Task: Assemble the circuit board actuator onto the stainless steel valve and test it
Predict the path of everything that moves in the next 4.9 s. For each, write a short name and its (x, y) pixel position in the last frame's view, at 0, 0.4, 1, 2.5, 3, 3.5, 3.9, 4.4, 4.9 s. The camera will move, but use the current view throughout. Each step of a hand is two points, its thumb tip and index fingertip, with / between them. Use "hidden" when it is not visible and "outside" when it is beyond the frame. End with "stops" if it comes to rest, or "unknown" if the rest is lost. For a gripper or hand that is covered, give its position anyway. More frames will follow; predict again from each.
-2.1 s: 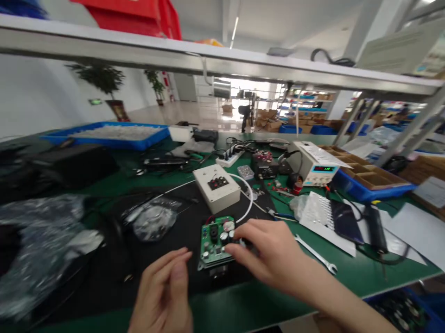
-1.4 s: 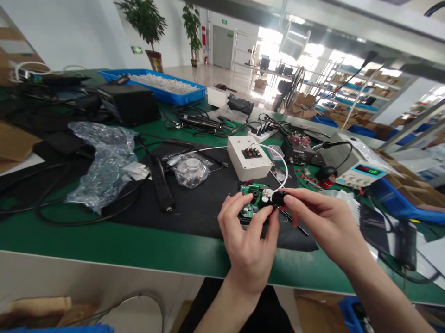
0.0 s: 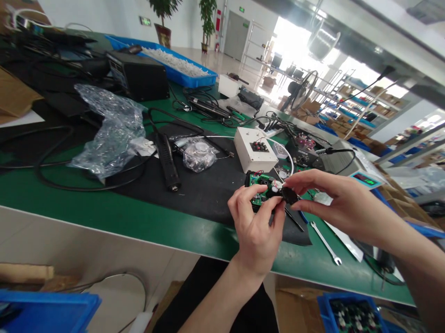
right hand: (295, 204)/(286, 187) (295, 203)/(279, 192) (299, 199)/(295, 188) (297, 201)/(275, 198) (296, 202)/(271, 196) (292, 200)/(274, 205) (290, 202)/(274, 199) (276, 199)/(300, 200) unknown

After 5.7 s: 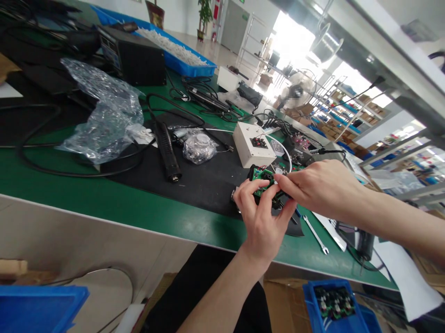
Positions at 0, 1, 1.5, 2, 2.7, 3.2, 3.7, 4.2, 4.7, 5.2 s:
left hand: (294, 198)/(282, 188) (283, 192)/(272, 187) (282, 195)/(284, 197) (282, 195)/(282, 198) stops
right hand: (278, 182)/(295, 191) (276, 187)/(304, 196) (279, 192)/(301, 194) (279, 194)/(305, 196) (277, 189)/(301, 195) (274, 188)/(303, 195) (286, 199)/(289, 191) (288, 202)/(285, 188) (287, 201)/(284, 185) (279, 192)/(297, 190)

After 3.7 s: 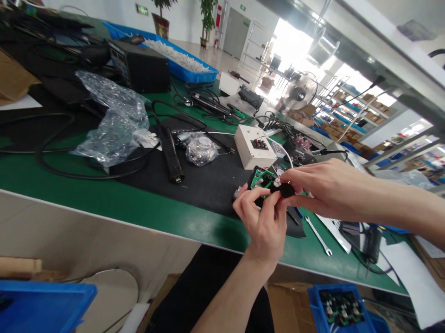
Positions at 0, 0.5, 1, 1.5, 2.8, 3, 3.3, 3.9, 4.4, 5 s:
green circuit board actuator on steel valve: (264, 183) (264, 183) (264, 183) (265, 184) (280, 200) (277, 209) (268, 202) (264, 199) (264, 199) (265, 205)
left hand: (282, 197)/(283, 194) (282, 197)/(281, 194) (282, 198)/(282, 194) (282, 198)/(282, 195) (290, 193)/(293, 181) (295, 200)/(298, 184) (289, 204)/(293, 185) (291, 204)/(292, 192) (292, 207)/(291, 186) (280, 200)/(301, 183)
right hand: (284, 199)/(288, 190) (286, 201)/(284, 188) (285, 200)/(282, 185) (277, 192)/(296, 190) (283, 183)/(285, 180) (290, 191)/(292, 190) (278, 178)/(296, 181) (280, 182)/(302, 195) (279, 180)/(297, 192) (282, 210)/(282, 186)

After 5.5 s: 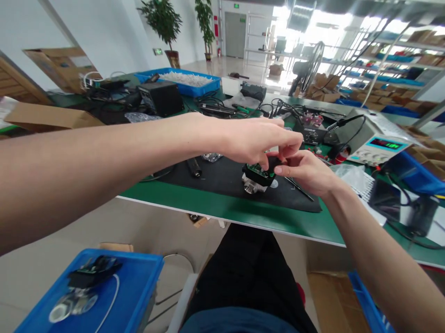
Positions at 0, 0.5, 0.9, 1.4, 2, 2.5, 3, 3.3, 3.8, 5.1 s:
green circuit board actuator on steel valve: (259, 173) (266, 169) (264, 162) (261, 166) (259, 164) (256, 162) (253, 163) (254, 162) (253, 163) (258, 164)
left hand: (263, 165)/(286, 160) (266, 176)/(277, 158) (274, 170)/(264, 156) (270, 170)/(266, 151) (268, 171)/(257, 156) (267, 171)/(252, 160) (271, 175)/(253, 160) (268, 175)/(254, 161) (268, 176)/(254, 162) (264, 189)/(265, 174)
right hand: (273, 172)/(272, 166) (262, 165)/(276, 163) (263, 164)/(281, 164) (271, 171)/(267, 157) (273, 168)/(272, 163) (257, 169)/(284, 164) (276, 169)/(262, 165) (261, 167)/(286, 165) (266, 171)/(275, 164) (262, 166)/(267, 162)

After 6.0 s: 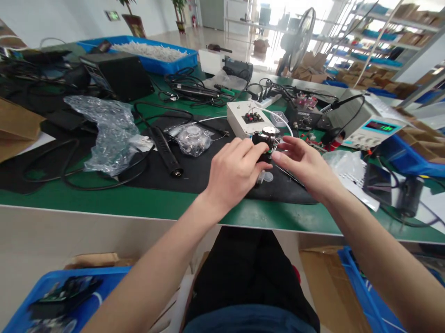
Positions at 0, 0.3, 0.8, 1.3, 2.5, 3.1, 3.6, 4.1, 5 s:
green circuit board actuator on steel valve: (263, 153) (256, 158) (261, 159) (265, 156) (261, 161) stops
small black round disc: (270, 132) (271, 126) (271, 131) (277, 132) hidden hidden hidden hidden (315, 174)
blue-handled cutting pliers: (304, 175) (304, 175) (304, 175) (304, 175) (304, 175) (308, 167) (310, 164) (304, 163) (368, 114)
left hand: (269, 163)/(266, 151) (268, 151)/(269, 145) (273, 153)/(274, 146) (272, 159)/(272, 153) (267, 187)/(277, 172) (262, 185)/(250, 138) (272, 173)/(251, 142) (277, 166)/(251, 144) (276, 170)/(250, 143)
right hand: (273, 157)/(279, 140) (270, 147)/(271, 140) (274, 150)/(272, 143) (273, 158)/(273, 142) (292, 136)/(297, 140) (312, 173)/(309, 166) (309, 167)/(310, 162) (303, 169)/(309, 174) (322, 144)/(349, 145)

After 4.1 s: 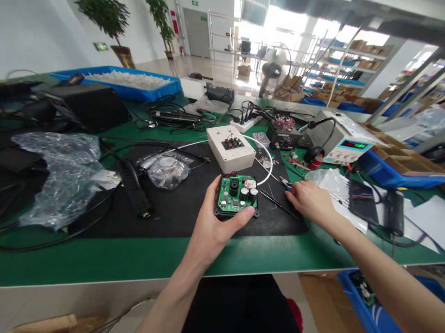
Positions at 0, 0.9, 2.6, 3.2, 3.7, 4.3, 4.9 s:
blue-handled cutting pliers: (289, 187) (338, 163) (305, 222) (305, 225) (305, 223) (315, 182) (342, 170)
right hand: (289, 193)/(295, 197) (296, 187)/(323, 189) (293, 226)/(305, 235) (291, 230)/(302, 235) (293, 228)/(303, 229) (291, 195)/(290, 184) (296, 190)/(299, 181)

